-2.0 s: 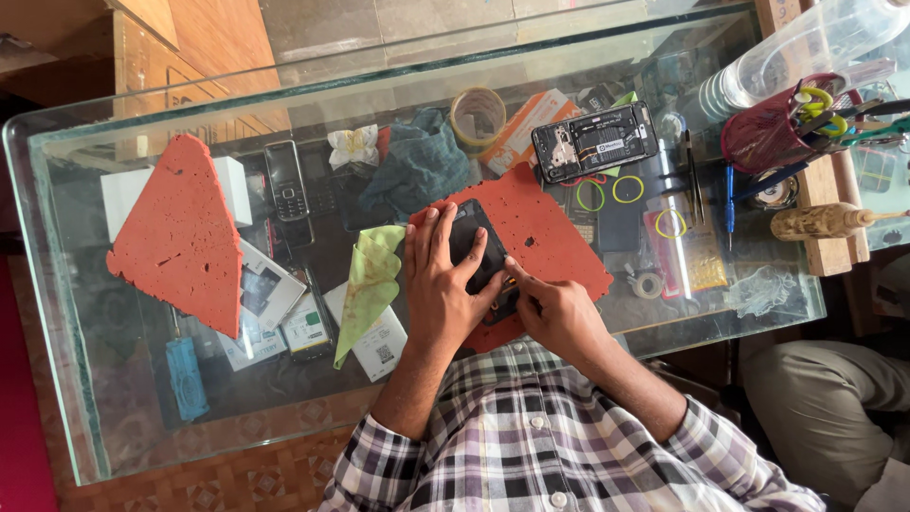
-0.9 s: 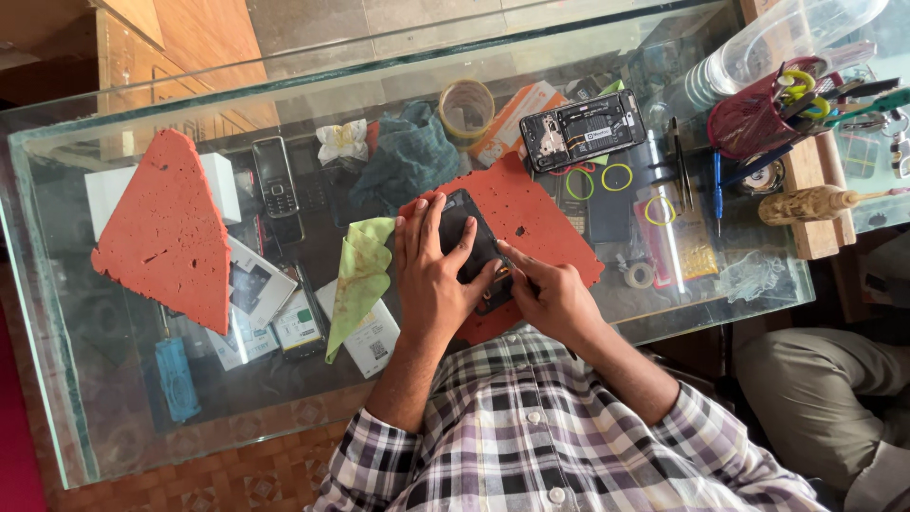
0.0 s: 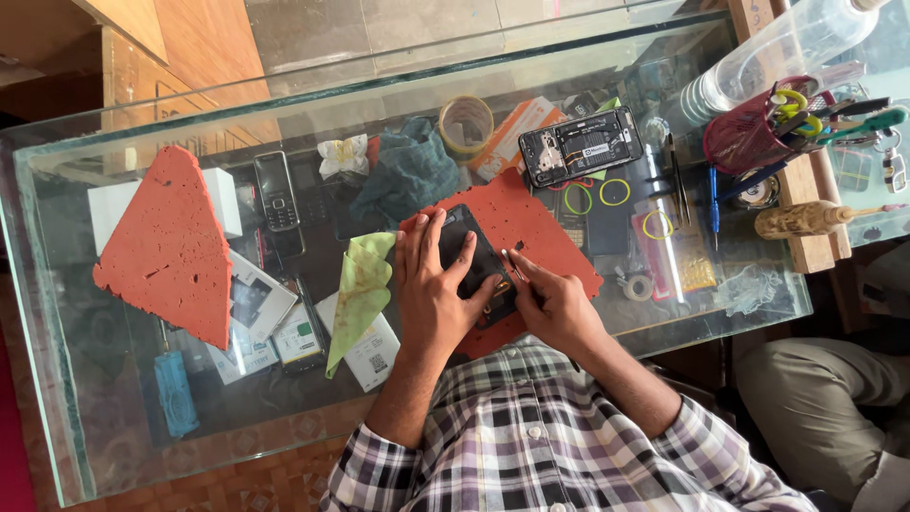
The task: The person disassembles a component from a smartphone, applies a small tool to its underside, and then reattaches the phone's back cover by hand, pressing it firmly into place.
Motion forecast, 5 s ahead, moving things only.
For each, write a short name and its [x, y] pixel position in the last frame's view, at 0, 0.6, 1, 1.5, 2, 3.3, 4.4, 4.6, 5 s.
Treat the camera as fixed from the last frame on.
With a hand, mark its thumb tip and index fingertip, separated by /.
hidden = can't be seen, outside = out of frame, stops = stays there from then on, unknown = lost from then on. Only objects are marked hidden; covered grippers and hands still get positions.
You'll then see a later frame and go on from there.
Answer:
left hand: [496, 280]/[474, 239] [498, 283]/[486, 245] [497, 284]/[484, 244] [500, 284]/[485, 243] [498, 283]/[486, 244] [497, 258]/[489, 256] [494, 252]/[485, 263] [485, 244]/[482, 253] [495, 241]/[485, 241]
right hand: [523, 289]/[512, 250] [524, 302]/[508, 262] [521, 297]/[508, 261] [516, 293]/[505, 256] [520, 304]/[507, 263] [529, 291]/[522, 273] [521, 304]/[515, 280] stops

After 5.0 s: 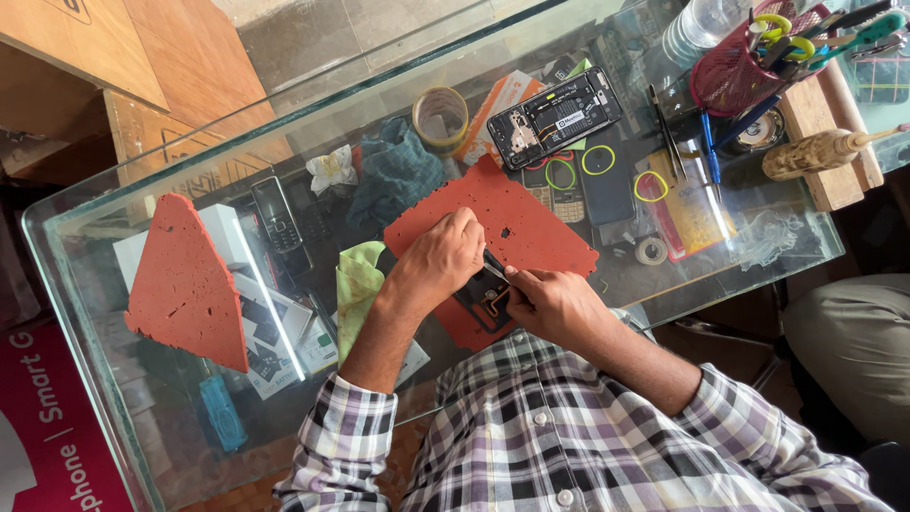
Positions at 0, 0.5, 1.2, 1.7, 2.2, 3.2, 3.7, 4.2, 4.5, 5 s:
thin metal pry tool: [502, 276] [500, 276] [502, 277] [498, 266] [491, 260] [498, 264] [495, 263] [491, 257] [490, 254] [492, 262]
left hand: [481, 239]/[471, 240] [468, 236]/[462, 233] [431, 219]/[424, 218] [415, 218]/[398, 203] [478, 279]/[450, 240] [465, 260]/[418, 235] [471, 260]/[421, 225] [472, 257]/[445, 223] stops
right hand: [516, 297]/[508, 272] [515, 296]/[507, 272] [515, 296]/[507, 272] [513, 288]/[499, 259] [506, 292]/[490, 251] [512, 299]/[498, 257] [513, 292]/[494, 256] [509, 290]/[492, 253] [506, 280]/[487, 249] [509, 289]/[492, 256]

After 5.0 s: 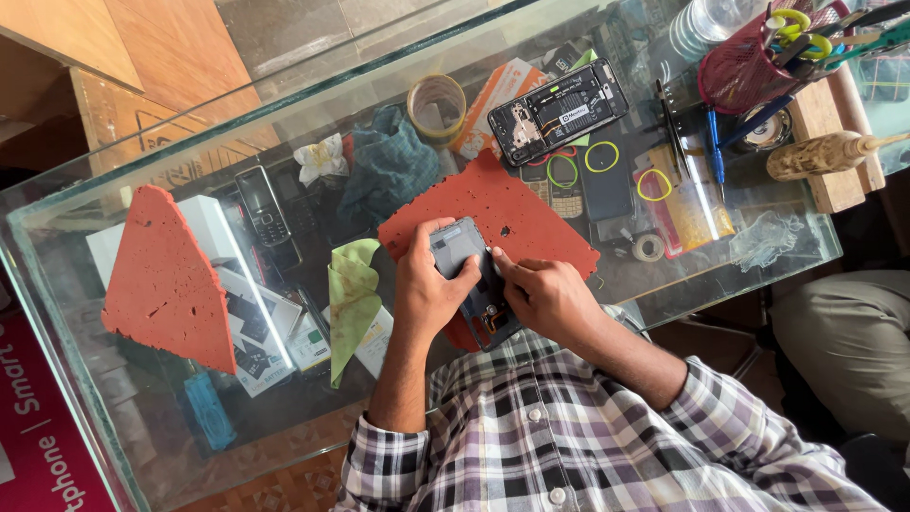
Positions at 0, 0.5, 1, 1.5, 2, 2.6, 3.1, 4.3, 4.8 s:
right hand: [510, 285]/[493, 252] [513, 290]/[496, 255] [508, 283]/[491, 249] [509, 282]/[492, 248] [512, 287]/[493, 253] [510, 283]/[492, 251] [505, 274]/[489, 247] [495, 266]/[481, 245] [498, 272]/[484, 248]

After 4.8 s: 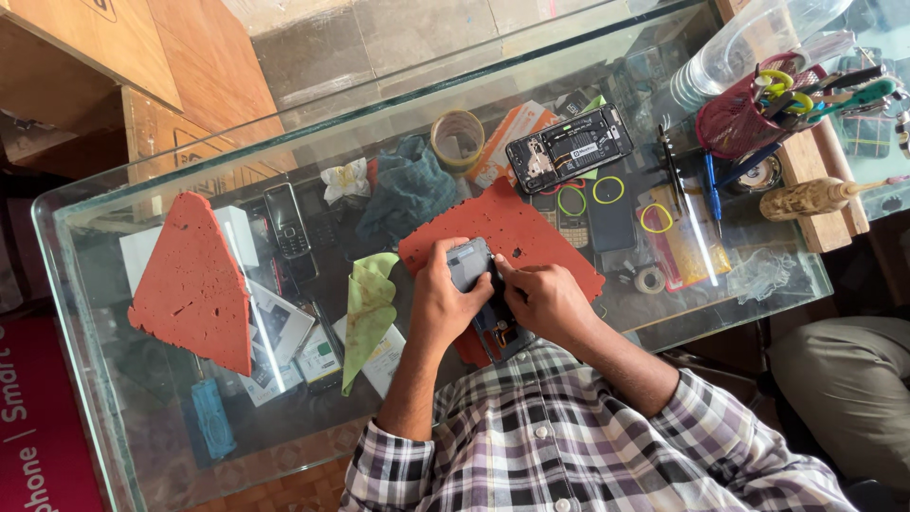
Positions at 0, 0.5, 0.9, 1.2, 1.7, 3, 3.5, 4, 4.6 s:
thin metal pry tool: [495, 263] [495, 264] [494, 260] [497, 266] [489, 252] [490, 253] [491, 255] [483, 246] [486, 252]
right hand: [508, 287]/[495, 264] [507, 285]/[496, 264] [501, 277]/[493, 262] [508, 283]/[495, 260] [496, 273]/[487, 256] [494, 270]/[487, 259] [501, 272]/[489, 253] [491, 267]/[483, 252] [497, 272]/[486, 253]

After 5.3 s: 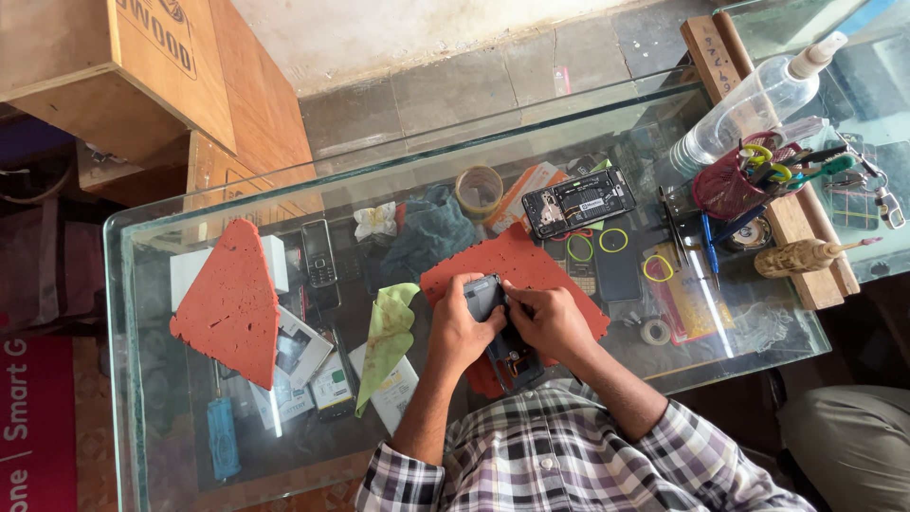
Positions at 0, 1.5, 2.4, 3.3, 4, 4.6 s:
black phone screen panel with orange flex cable: [500, 334] [515, 327] [515, 326] [515, 318] stops
thin metal pry tool: [503, 287] [537, 304] [537, 303] [549, 297] stops
left hand: [503, 310]/[480, 278] [500, 278]/[495, 274] [488, 281]/[485, 271] [464, 271]/[463, 273] [456, 263]/[458, 252] [448, 268]/[460, 266]
right hand: [510, 303]/[505, 286] [513, 305]/[516, 303] [513, 305]/[516, 304] [525, 295]/[531, 299] [531, 291]/[538, 296] [530, 291]/[538, 295]

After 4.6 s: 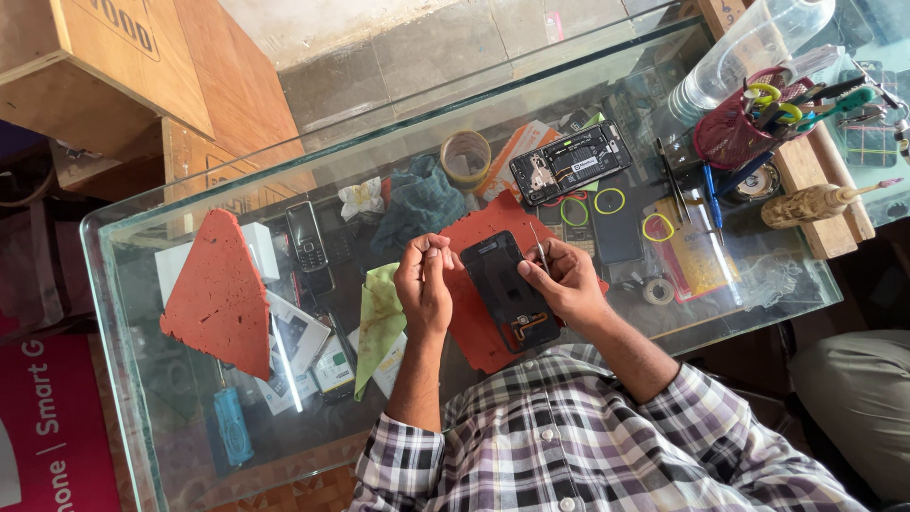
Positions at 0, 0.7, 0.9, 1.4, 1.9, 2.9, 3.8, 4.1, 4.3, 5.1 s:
black phone screen panel with orange flex cable: [509, 292] [512, 289] [512, 291] [512, 291] [514, 291] [468, 282] [471, 288] [469, 285] [469, 286] [484, 300]
thin metal pry tool: [546, 265] [548, 260] [548, 260] [548, 261] [549, 261] [557, 290] [543, 296] [541, 295] [536, 289] [602, 337]
left hand: [435, 249]/[448, 245] [455, 245]/[453, 249] [451, 240]/[447, 227] [424, 234]/[426, 242] [407, 221]/[388, 207] [493, 261]/[479, 228] [512, 307]/[495, 257] [512, 308]/[495, 259] [511, 308]/[496, 259] [524, 311]/[515, 281]
right hand: [522, 265]/[531, 268] [527, 262]/[533, 264] [526, 261]/[533, 263] [526, 261]/[531, 262] [527, 262]/[532, 264] [548, 285]/[543, 264] [551, 323]/[533, 287] [552, 315]/[531, 286] [549, 305]/[530, 284] [578, 316]/[572, 296]

